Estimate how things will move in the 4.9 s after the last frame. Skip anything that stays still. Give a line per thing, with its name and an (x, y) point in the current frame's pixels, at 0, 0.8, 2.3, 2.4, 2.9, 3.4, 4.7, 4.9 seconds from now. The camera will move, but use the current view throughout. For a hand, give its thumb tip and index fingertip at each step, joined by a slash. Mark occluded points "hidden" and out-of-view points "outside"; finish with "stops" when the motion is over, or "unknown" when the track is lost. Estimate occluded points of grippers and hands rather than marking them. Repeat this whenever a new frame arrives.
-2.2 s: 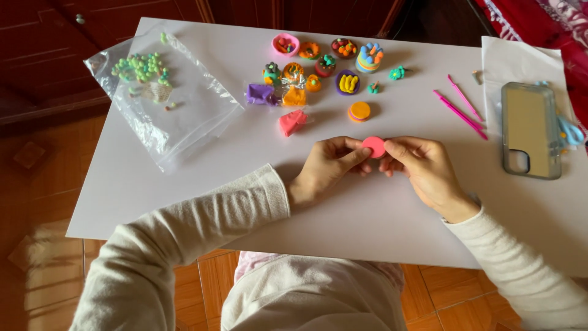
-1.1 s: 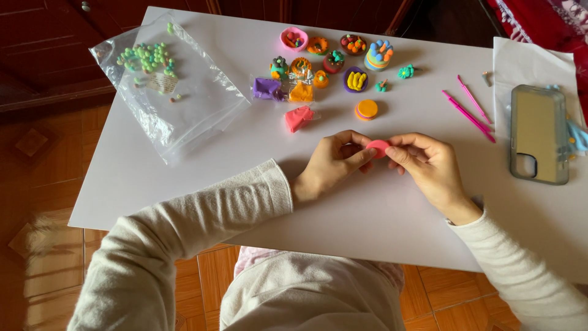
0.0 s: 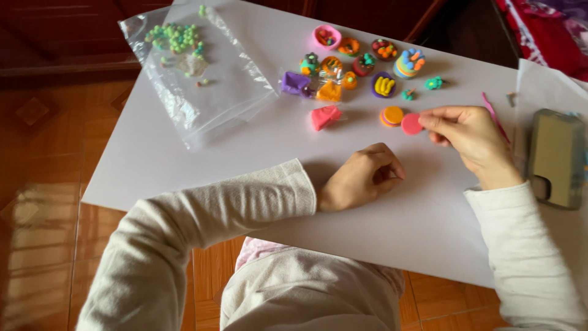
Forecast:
pink clay disc: (413, 123) (461, 146) (461, 146) (461, 146) (462, 146) (457, 131) (425, 96) (410, 106)
left hand: (395, 181)/(403, 177) (399, 177)/(406, 176) (397, 178)/(405, 177) (398, 178)/(406, 177) (402, 181)/(405, 175) (403, 180)/(406, 174) (385, 160)/(383, 151) (382, 162)/(381, 151)
right hand: (422, 120)/(419, 117) (525, 142)/(576, 125) (529, 142)/(547, 146) (532, 143)/(567, 134) (451, 155)/(458, 136) (446, 130)/(454, 123) (432, 93)/(429, 90) (417, 100)/(416, 97)

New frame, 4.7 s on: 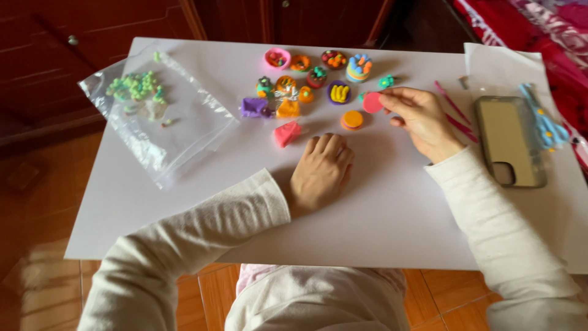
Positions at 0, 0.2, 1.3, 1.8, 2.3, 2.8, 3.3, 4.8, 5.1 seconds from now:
pink clay disc: (372, 102) (360, 114) (351, 116) (353, 116) (351, 117) (352, 117) (352, 117) (357, 114) (350, 132)
left hand: (350, 167)/(347, 159) (349, 170)/(345, 159) (352, 170)/(347, 161) (352, 170)/(348, 161) (352, 170)/(348, 161) (351, 171)/(348, 158) (353, 168)/(353, 152) (344, 134)/(334, 112) (354, 128)/(354, 125)
right hand: (381, 97)/(379, 94) (369, 106)/(369, 103) (358, 109)/(359, 103) (358, 106)/(360, 103) (356, 109)/(358, 103) (356, 110)/(357, 103) (358, 112)/(359, 104) (355, 123)/(363, 102) (349, 134)/(356, 112)

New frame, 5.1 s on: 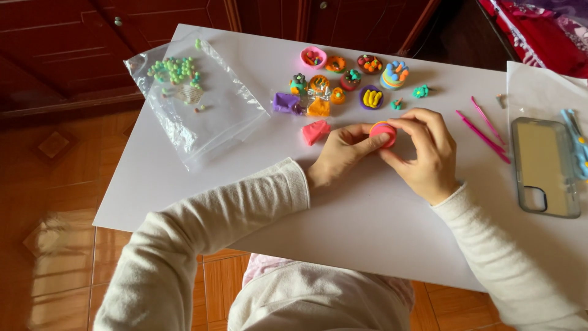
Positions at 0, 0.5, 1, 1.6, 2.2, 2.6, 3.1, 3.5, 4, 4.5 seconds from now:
pink clay disc: (383, 135) (382, 138) (386, 146) (389, 147) (385, 145) (383, 141) (383, 134) (386, 136) (384, 141) (384, 141)
orange layered stack of clay discs: (381, 132) (381, 135) (387, 143) hidden hidden hidden hidden hidden hidden hidden
left hand: (385, 132)/(385, 130) (391, 139)/(390, 133) (391, 144)/(392, 147) (395, 147)/(397, 148) (397, 143)/(397, 147) (396, 138)/(395, 144) (387, 127)/(391, 137) (389, 131)/(395, 134) (389, 134)/(394, 133) (390, 137)/(392, 139)
right hand: (380, 138)/(391, 116) (382, 143)/(391, 125) (378, 149)/(392, 126) (374, 148)/(384, 117) (376, 147)/(384, 116) (377, 142)/(387, 110) (371, 145)/(393, 103) (373, 143)/(393, 109) (374, 144)/(384, 112) (378, 146)/(382, 115)

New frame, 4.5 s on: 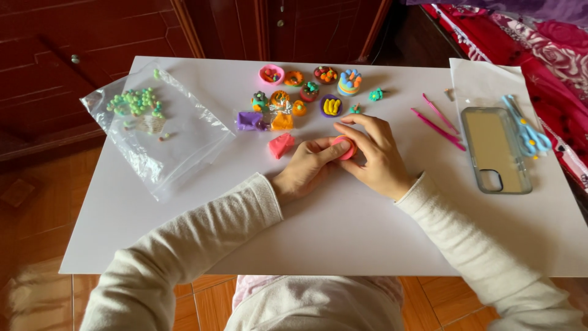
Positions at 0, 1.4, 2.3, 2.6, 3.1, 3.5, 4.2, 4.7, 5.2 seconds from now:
pink clay disc: (343, 147) (339, 143) (335, 140) (337, 139) (336, 137) (337, 137) (337, 143) (341, 145) (345, 143)
right hand: (339, 153)/(335, 124) (337, 152)/(344, 120) (337, 147)/(343, 120) (337, 148)/(346, 117) (336, 144)/(345, 116) (337, 146)/(345, 116) (336, 151)/(342, 122) (336, 152)/(342, 126) (344, 148)/(346, 124)

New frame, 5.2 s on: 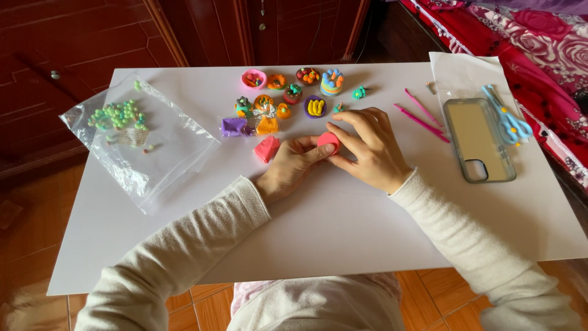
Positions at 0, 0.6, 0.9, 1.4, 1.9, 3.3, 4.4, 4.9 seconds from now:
right hand: (327, 148)/(327, 125) (323, 153)/(322, 126) (320, 157)/(321, 131) (320, 166)/(331, 113) (330, 155)/(331, 131) (324, 154)/(321, 131) (323, 150)/(323, 128) (322, 155)/(320, 126)

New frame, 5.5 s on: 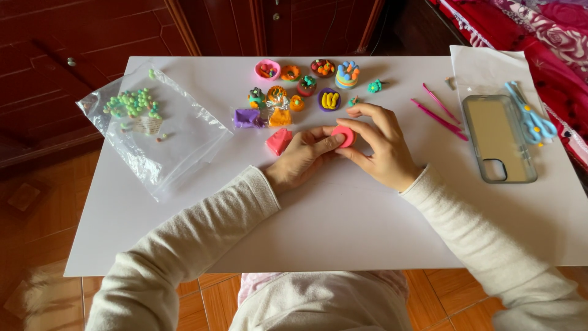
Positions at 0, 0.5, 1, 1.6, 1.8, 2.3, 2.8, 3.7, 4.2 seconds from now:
left hand: (346, 134)/(348, 132) (343, 132)/(346, 133) (344, 132)/(347, 137) (333, 123)/(351, 142) (333, 123)/(351, 142) (336, 127)/(352, 140) (335, 128)/(347, 137) (339, 132)/(350, 140) (340, 135)/(351, 143)
right hand: (338, 146)/(340, 119) (336, 146)/(341, 111) (336, 147)/(343, 108) (335, 149)/(353, 120) (338, 147)/(354, 121) (343, 144)/(350, 118) (347, 139)/(349, 118) (351, 143)/(355, 126) (356, 138)/(356, 128)

